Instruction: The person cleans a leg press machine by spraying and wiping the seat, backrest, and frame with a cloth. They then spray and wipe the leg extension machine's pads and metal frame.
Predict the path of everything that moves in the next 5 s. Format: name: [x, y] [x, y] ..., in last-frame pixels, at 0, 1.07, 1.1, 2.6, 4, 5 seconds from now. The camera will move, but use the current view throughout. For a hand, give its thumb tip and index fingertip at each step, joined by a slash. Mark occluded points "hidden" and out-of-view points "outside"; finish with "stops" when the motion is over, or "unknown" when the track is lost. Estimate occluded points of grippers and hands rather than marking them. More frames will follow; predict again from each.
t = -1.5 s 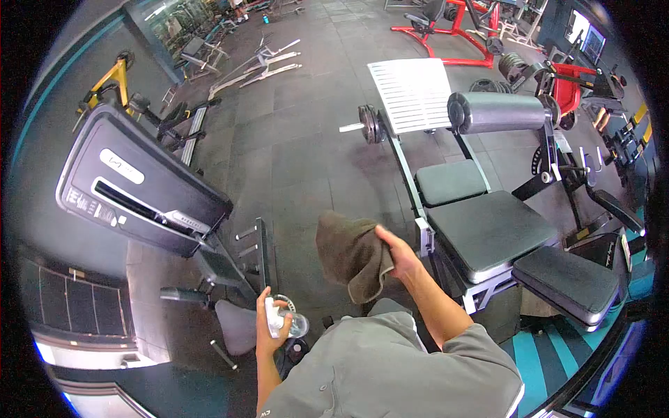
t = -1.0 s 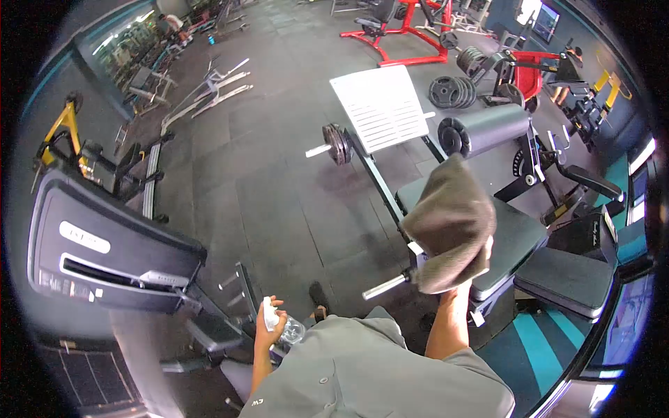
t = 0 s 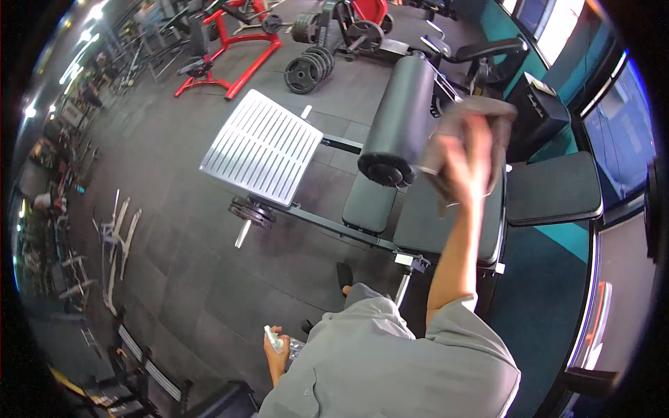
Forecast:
grey-brown cleaning cloth: [467, 146] [417, 141] [419, 134] [431, 115] [410, 72] [433, 90]
clear spray bottle with white nozzle: [285, 345] [307, 194] [315, 189] [335, 192] [346, 185] [359, 168]
left hand: [285, 338]/[277, 329] [317, 191]/[322, 175] [325, 186]/[330, 170] [356, 170]/[357, 178] [374, 173]/[359, 149] [377, 162]/[362, 149]
right hand: [440, 141]/[471, 113] [419, 127]/[423, 113] [421, 119]/[425, 106] [389, 133]/[405, 108] [411, 60]/[425, 53] [438, 75]/[427, 80]

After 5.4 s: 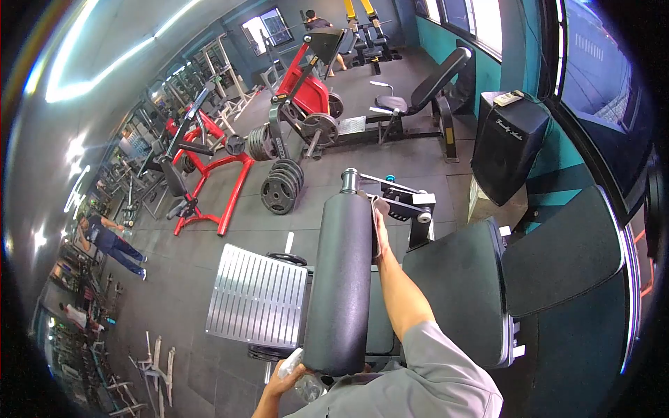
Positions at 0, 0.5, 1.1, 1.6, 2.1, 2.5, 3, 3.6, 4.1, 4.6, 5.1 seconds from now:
grey-brown cleaning cloth: [377, 222] [348, 316] [367, 356] [339, 368] [324, 375] [330, 371] [336, 310] [354, 301] [371, 338] [404, 318] [598, 223]
clear spray bottle with white nozzle: [300, 377] [323, 386] [307, 393] outside outside outside outside [287, 408] [295, 399] [302, 393] hidden
left hand: [305, 365]/[307, 357] [339, 375]/[338, 362] [315, 380]/[318, 375] outside/[293, 414] outside outside outside/[284, 417] [293, 397]/[295, 392] [297, 387]/[297, 388] [306, 384]/[305, 384] [312, 371]/[311, 372]
right hand: [376, 210]/[360, 212] [343, 345]/[338, 319] [369, 322]/[354, 317] [365, 367]/[352, 356] [324, 382]/[338, 362] [351, 380]/[348, 361] [325, 312]/[343, 286] [348, 287]/[368, 270] [374, 317]/[357, 316] [432, 295]/[413, 300] [575, 223]/[588, 203]

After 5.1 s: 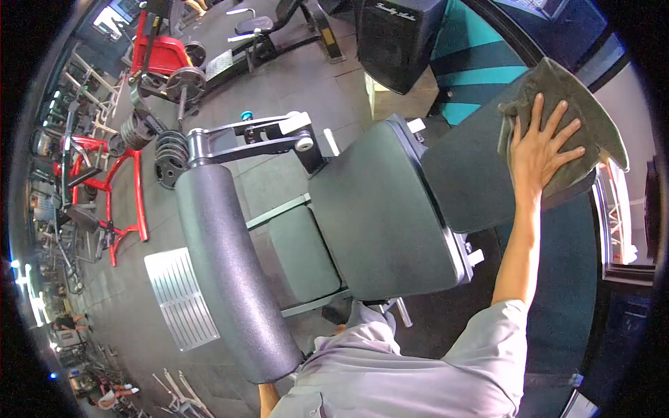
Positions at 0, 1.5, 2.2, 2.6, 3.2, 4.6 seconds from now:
grey-brown cleaning cloth: [559, 123] [385, 180] [286, 303] [237, 379] [225, 363] [248, 366]
clear spray bottle with white nozzle: hidden [279, 377] [279, 397] [280, 417] [231, 389] [235, 323]
left hand: [271, 355]/[272, 355] [274, 365]/[276, 364] [265, 388]/[268, 387] [265, 411]/[268, 410] [224, 379]/[218, 370] [243, 340]/[252, 334]
right hand: [522, 120]/[541, 95] [367, 211]/[362, 193] [292, 303]/[286, 290] [233, 388]/[240, 369] [228, 371]/[225, 357] [243, 365]/[256, 369]

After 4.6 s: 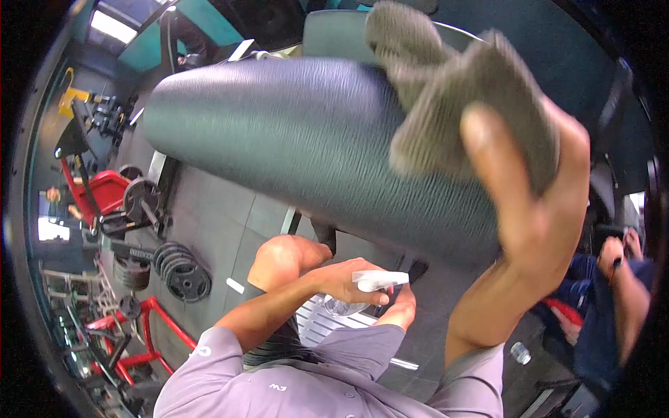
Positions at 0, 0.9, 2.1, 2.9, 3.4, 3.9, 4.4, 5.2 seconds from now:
grey-brown cleaning cloth: [465, 104] [411, 150] [157, 164] [231, 190] [183, 186] [171, 175] [278, 215] [189, 152]
clear spray bottle with white nozzle: [353, 295] [295, 313] [268, 264] [253, 251] [244, 249] [277, 270] [270, 282] [270, 280]
left hand: [388, 304]/[391, 290] [310, 321]/[315, 305] [273, 275]/[273, 253] [252, 250]/[257, 236] [241, 240]/[248, 232] [298, 289]/[301, 271] [286, 295]/[290, 268] [292, 281]/[298, 256]
right hand: [459, 131]/[479, 68] [332, 92]/[432, 72] [161, 167]/[144, 144] [232, 203]/[220, 157] [189, 189]/[166, 161] [172, 175]/[160, 155] [262, 208]/[261, 179] [183, 179]/[157, 153]

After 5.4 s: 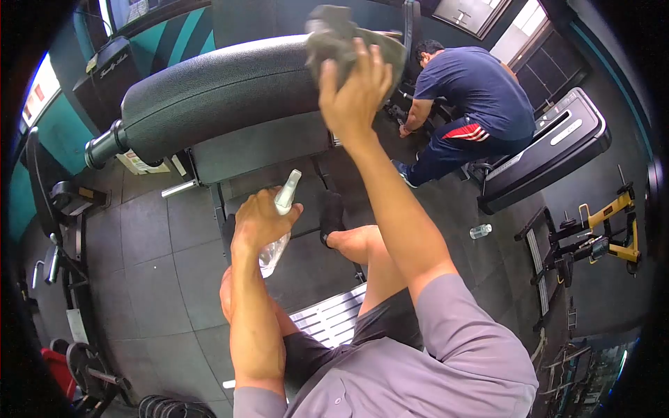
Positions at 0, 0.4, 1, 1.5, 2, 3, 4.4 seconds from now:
grey-brown cleaning cloth: [348, 50] [275, 73] [312, 44] [246, 71] [336, 50] [263, 68] [196, 74]
left hand: [297, 208]/[280, 196] [306, 208]/[290, 200] [304, 208]/[289, 195] [306, 214]/[291, 197] [307, 213]/[290, 197] [307, 215]/[291, 198] [312, 217]/[300, 206]
right hand: [314, 67]/[331, 43] [244, 126]/[253, 82] [272, 39]/[289, 20] [198, 92]/[212, 50] [307, 81]/[334, 41] [214, 90]/[220, 47] [174, 102]/[172, 66]

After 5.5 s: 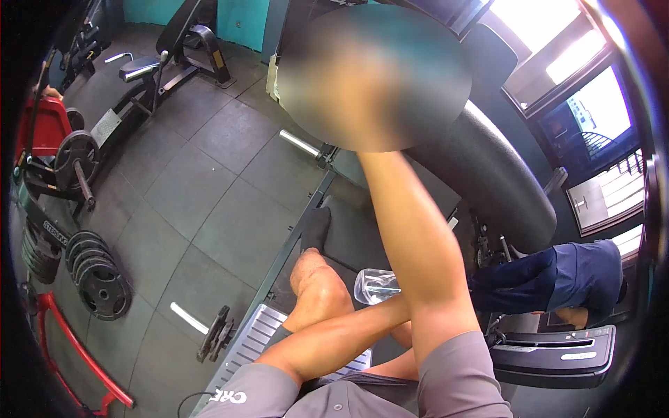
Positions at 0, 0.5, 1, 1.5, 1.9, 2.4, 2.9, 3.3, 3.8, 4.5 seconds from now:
grey-brown cleaning cloth: hidden hidden [341, 176] [575, 190] [465, 132] [542, 198] [505, 170] [499, 182] [536, 190] [496, 158]
clear spray bottle with white nozzle: [380, 287] [386, 295] [393, 308] [398, 308] [385, 299] [394, 299] [390, 295] stops
left hand: [424, 319]/[429, 312] [427, 334]/[433, 326] [420, 337]/[425, 329] [422, 326]/[428, 318] [424, 326]/[430, 308] [421, 316]/[423, 309] [419, 313]/[419, 306] [418, 309]/[421, 300] [414, 310]/[415, 302] [418, 309]/[423, 297]
right hand: [327, 50]/[361, 41] [322, 78]/[343, 58] [405, 153]/[384, 148] [591, 205]/[598, 176] [420, 140]/[455, 101] [520, 190]/[540, 182] [500, 125]/[514, 137] [476, 173]/[498, 148] [540, 172]/[543, 179] [455, 170]/[491, 138]

